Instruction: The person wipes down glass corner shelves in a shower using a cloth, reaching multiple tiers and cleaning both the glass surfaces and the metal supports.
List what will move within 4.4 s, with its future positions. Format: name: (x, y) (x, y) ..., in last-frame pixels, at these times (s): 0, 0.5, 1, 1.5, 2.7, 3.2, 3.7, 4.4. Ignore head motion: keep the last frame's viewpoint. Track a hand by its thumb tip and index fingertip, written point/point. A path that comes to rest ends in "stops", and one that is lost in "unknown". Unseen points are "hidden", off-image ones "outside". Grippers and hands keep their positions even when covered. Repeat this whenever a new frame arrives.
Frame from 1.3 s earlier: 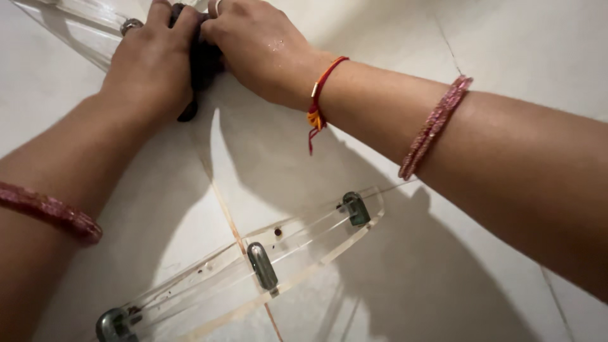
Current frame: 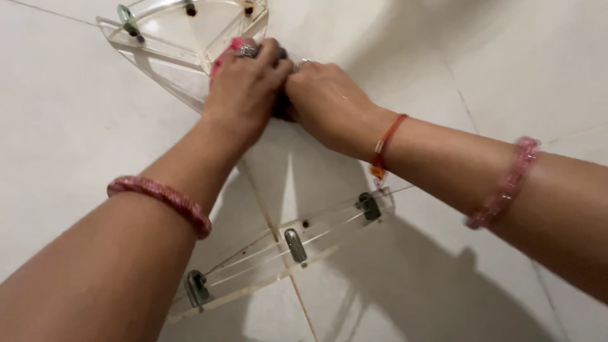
dark grey and pink cloth: (280, 95) (245, 118) (276, 229) (185, 201) (233, 125) (245, 250) (100, 192) (229, 122)
left hand: (274, 87)/(284, 70) (235, 103)/(240, 81) (261, 209)/(265, 207) (143, 228)/(140, 172) (213, 134)/(214, 111) (231, 230)/(237, 222) (79, 145)/(73, 128) unknown
right hand: (291, 107)/(299, 108) (257, 122)/(256, 116) (300, 228)/(297, 222) (189, 225)/(183, 219) (236, 139)/(244, 132) (268, 252)/(278, 239) (142, 154)/(162, 155) (232, 102)/(232, 94)

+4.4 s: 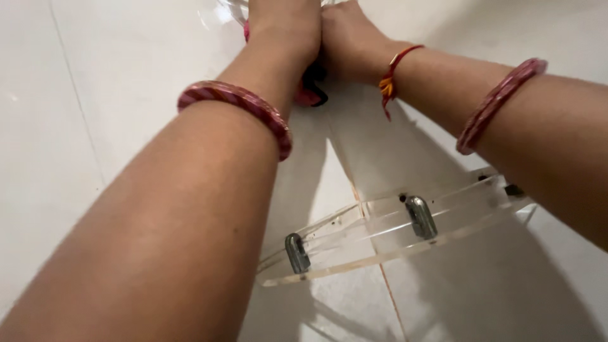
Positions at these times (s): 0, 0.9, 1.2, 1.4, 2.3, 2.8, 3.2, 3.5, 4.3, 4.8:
dark grey and pink cloth: (312, 84) (457, 147) (483, 117) (498, 107) hidden hidden hidden hidden hidden hidden
right hand: (317, 61)/(317, 52) (448, 101)/(426, 85) (490, 106)/(504, 49) (508, 112)/(520, 68) unknown

